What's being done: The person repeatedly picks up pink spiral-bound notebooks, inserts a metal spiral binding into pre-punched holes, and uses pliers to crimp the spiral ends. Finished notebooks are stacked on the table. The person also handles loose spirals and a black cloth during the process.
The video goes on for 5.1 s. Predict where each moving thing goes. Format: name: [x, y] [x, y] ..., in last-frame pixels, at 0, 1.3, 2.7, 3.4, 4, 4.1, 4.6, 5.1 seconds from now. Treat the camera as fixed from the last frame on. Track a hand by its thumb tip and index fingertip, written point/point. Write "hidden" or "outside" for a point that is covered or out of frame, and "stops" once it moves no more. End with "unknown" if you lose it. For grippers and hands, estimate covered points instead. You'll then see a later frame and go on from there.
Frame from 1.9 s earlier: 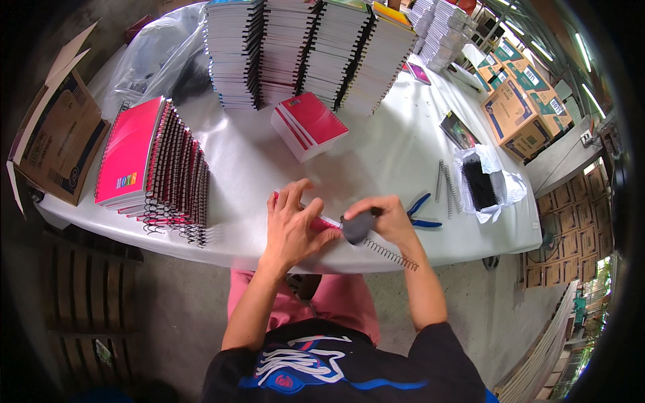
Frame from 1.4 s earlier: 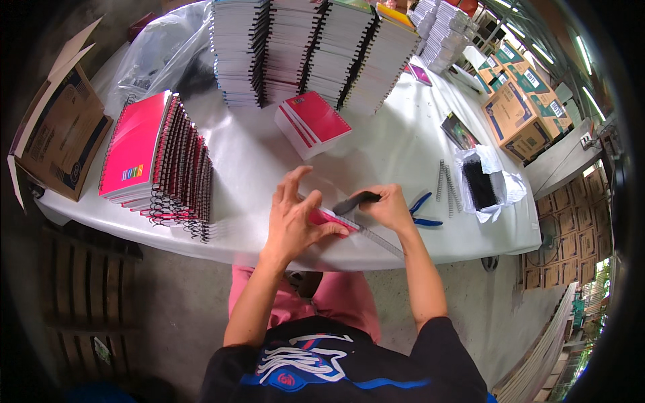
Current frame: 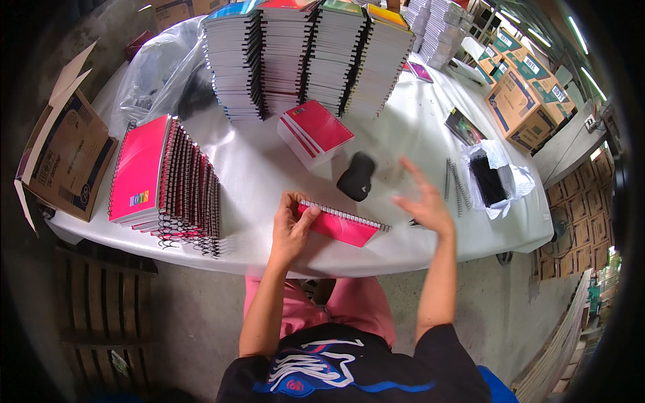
blue-handled pliers: [415, 222] [348, 260] hidden [415, 219] stops
pink notebook: [340, 225] [306, 199] [129, 188] [153, 161] [142, 161] stops
pink notebook: [321, 125] [321, 125] [321, 125] [321, 125] [326, 125] [327, 122] [339, 202] [342, 213]
metal spiral coil: [346, 216] [320, 191] hidden hidden hidden hidden hidden hidden
left hand: [318, 206]/[306, 203] [310, 219]/[265, 205] [135, 206]/[112, 185] [147, 202]/[124, 182] [321, 230]/[297, 204] [338, 207]/[323, 182] [324, 210]/[325, 175] [319, 224]/[328, 202]
right hand: [395, 201]/[400, 158] [348, 267]/[331, 250] [101, 162]/[99, 168] [181, 105]/[185, 102] [329, 132]/[348, 119] [328, 133]/[343, 119] [332, 203]/[339, 185] [329, 130]/[338, 120]

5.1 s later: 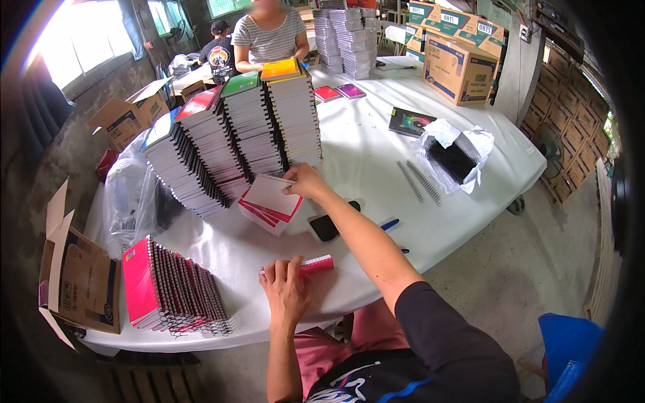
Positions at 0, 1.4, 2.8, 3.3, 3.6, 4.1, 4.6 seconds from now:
black rubber pad: [329, 225] [329, 225] [322, 230] [315, 251] [313, 253] [304, 279] [313, 259]
pink notebook: [310, 266] [307, 280] [310, 275] [312, 280] [311, 288] [310, 289] [307, 279]
metal spiral coil: hidden [354, 250] [343, 257] [358, 270] [358, 278] [345, 282] [334, 276]
left hand: [302, 280]/[300, 260] [329, 270]/[300, 268] [328, 272]/[300, 271] [328, 278]/[299, 277] [330, 287]/[300, 286] [327, 285]/[298, 285] [324, 285]/[287, 271]
right hand: [282, 194]/[287, 181] [350, 257]/[341, 248] [344, 225]/[337, 223] [342, 243]/[328, 219] [339, 255]/[327, 241] [339, 274]/[329, 269] [330, 260]/[315, 257]

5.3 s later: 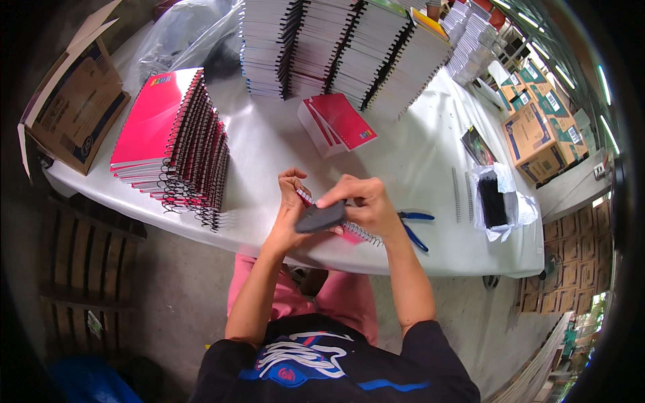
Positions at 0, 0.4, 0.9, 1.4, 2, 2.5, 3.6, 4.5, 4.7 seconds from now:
black rubber pad: [321, 218] [394, 167] stops
blue-handled pliers: [412, 224] [412, 224] [358, 235] [341, 245] [358, 232] [417, 231] stops
pink notebook: [331, 220] [329, 208] [314, 191] [309, 187] [318, 192] [332, 193] [149, 116] stops
pink notebook: [345, 121] [345, 121] [345, 121] [345, 121] [345, 121] [345, 121] [349, 118] [318, 211] [317, 211]
metal spiral coil: [348, 224] [339, 199] [328, 186] [323, 182] [321, 183] [327, 182] hidden hidden hidden
left hand: [343, 233]/[301, 184] [317, 200]/[296, 185] [317, 208]/[283, 182] [310, 207]/[278, 181] [301, 199]/[259, 174] [275, 217]/[251, 193] [61, 246]/[52, 212] [314, 213]/[330, 201] [338, 228]/[331, 200]
right hand: [344, 200]/[330, 188] [403, 227]/[412, 198] [344, 251]/[352, 217] [328, 250]/[326, 220] [349, 240]/[350, 219] [359, 192]/[376, 149] [353, 118]/[374, 108] [444, 179]/[448, 165] [404, 202]/[399, 188]

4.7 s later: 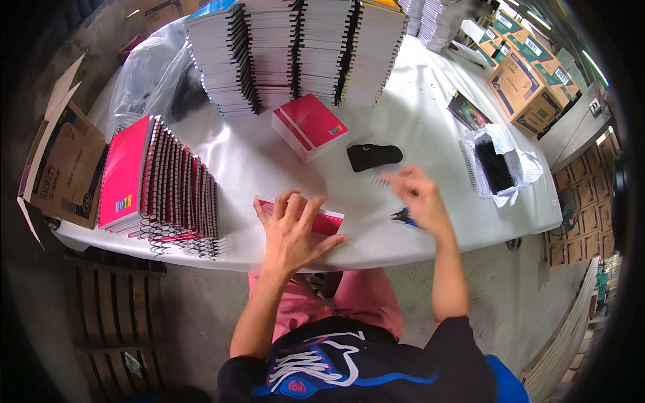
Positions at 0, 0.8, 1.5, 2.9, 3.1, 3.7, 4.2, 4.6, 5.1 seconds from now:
black rubber pad: [373, 156] [373, 156] [392, 188] [341, 222] [347, 222] [352, 164] stops
blue-handled pliers: [406, 217] [406, 217] [406, 217] [406, 217] [406, 217] [406, 217] [403, 223] [333, 238] [372, 216]
pink notebook: [307, 218] [313, 220] [317, 224] [307, 222] [305, 221] [324, 224] [308, 207] [293, 192] [296, 186]
metal spiral coil: [388, 182] [359, 229] [370, 239] [370, 238] [366, 239] [338, 214] [318, 199] [306, 185] [297, 177]
left hand: [333, 230]/[319, 204] [345, 231]/[317, 213] [341, 230]/[310, 215] [336, 233]/[285, 200] [337, 233]/[287, 199] [309, 213]/[289, 203] [311, 215]/[291, 219] [307, 219]/[290, 220] [284, 207]/[260, 212]
right hand: [396, 189]/[387, 176] [357, 223]/[349, 209] [375, 204]/[367, 187] [332, 215]/[320, 205] [328, 215]/[314, 209] [377, 189]/[373, 158] [397, 233]/[402, 208] [331, 255]/[329, 226] [370, 223]/[373, 203]

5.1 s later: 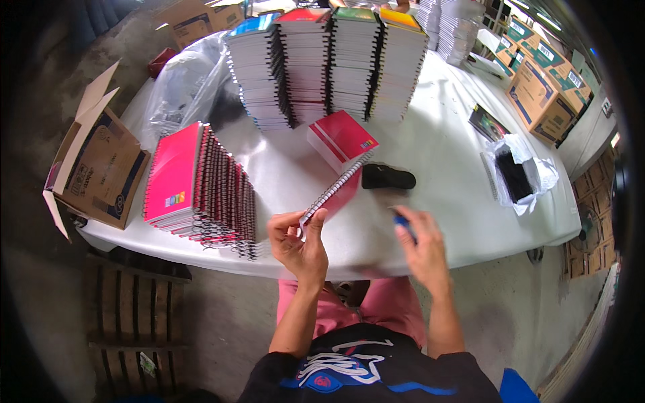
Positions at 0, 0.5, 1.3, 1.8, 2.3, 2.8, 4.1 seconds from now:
blue-handled pliers: [403, 224] [454, 218] stops
pink notebook: [336, 193] [312, 200] [175, 166] stops
pink notebook: [347, 134] [347, 134] [347, 134] [347, 134] [353, 126] [360, 121] [348, 215]
metal spiral coil: [337, 185] [282, 194] hidden hidden hidden hidden hidden
left hand: [324, 213]/[302, 216] [295, 249]/[236, 244] [167, 211]/[147, 190] [130, 252]/[114, 234] [325, 230]/[292, 208] [358, 163]/[341, 143] [335, 214]/[340, 208]
right hand: [401, 230]/[404, 212] [361, 173]/[359, 130] [173, 92]/[162, 75] [299, 94]/[311, 76] [359, 140]/[377, 125] [367, 129]/[381, 118] [476, 159]/[488, 149]

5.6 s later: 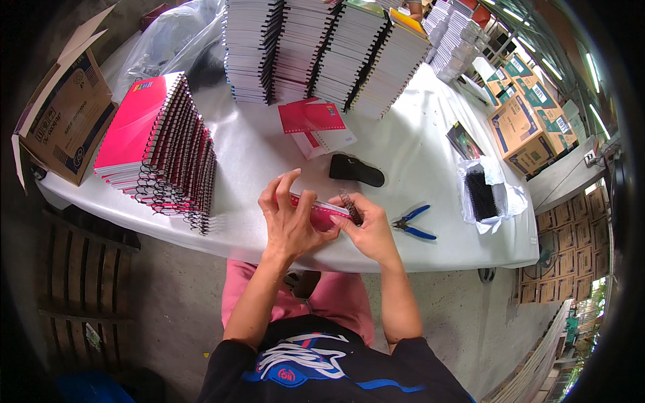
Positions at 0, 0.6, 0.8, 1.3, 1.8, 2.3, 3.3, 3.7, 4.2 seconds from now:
black rubber pad: [356, 170] [356, 170] [356, 170] [356, 170] [356, 170] [356, 170] [347, 208] [339, 220] [327, 191]
pink notebook: [319, 214] [314, 210] [312, 210] [311, 208] [314, 208] [319, 211] [320, 215] [309, 205] [321, 211]
metal spiral coil: [351, 208] [360, 213] [363, 214] [355, 216] [355, 226] [370, 238] [363, 229] [360, 245] [347, 218]
left hand: [336, 223]/[313, 199] [334, 222]/[312, 188] [335, 223]/[311, 197] [341, 219]/[309, 195] [341, 221]/[317, 193] [340, 226]/[318, 197] [336, 226]/[312, 207] [334, 220]/[302, 195] [334, 222]/[290, 179]
right hand: [334, 216]/[335, 200] [357, 217]/[349, 200] [363, 215]/[357, 199] [361, 215]/[348, 205] [354, 222]/[344, 213] [361, 205]/[353, 193] [363, 210]/[350, 203] [350, 210]/[341, 199] [346, 204]/[332, 189]

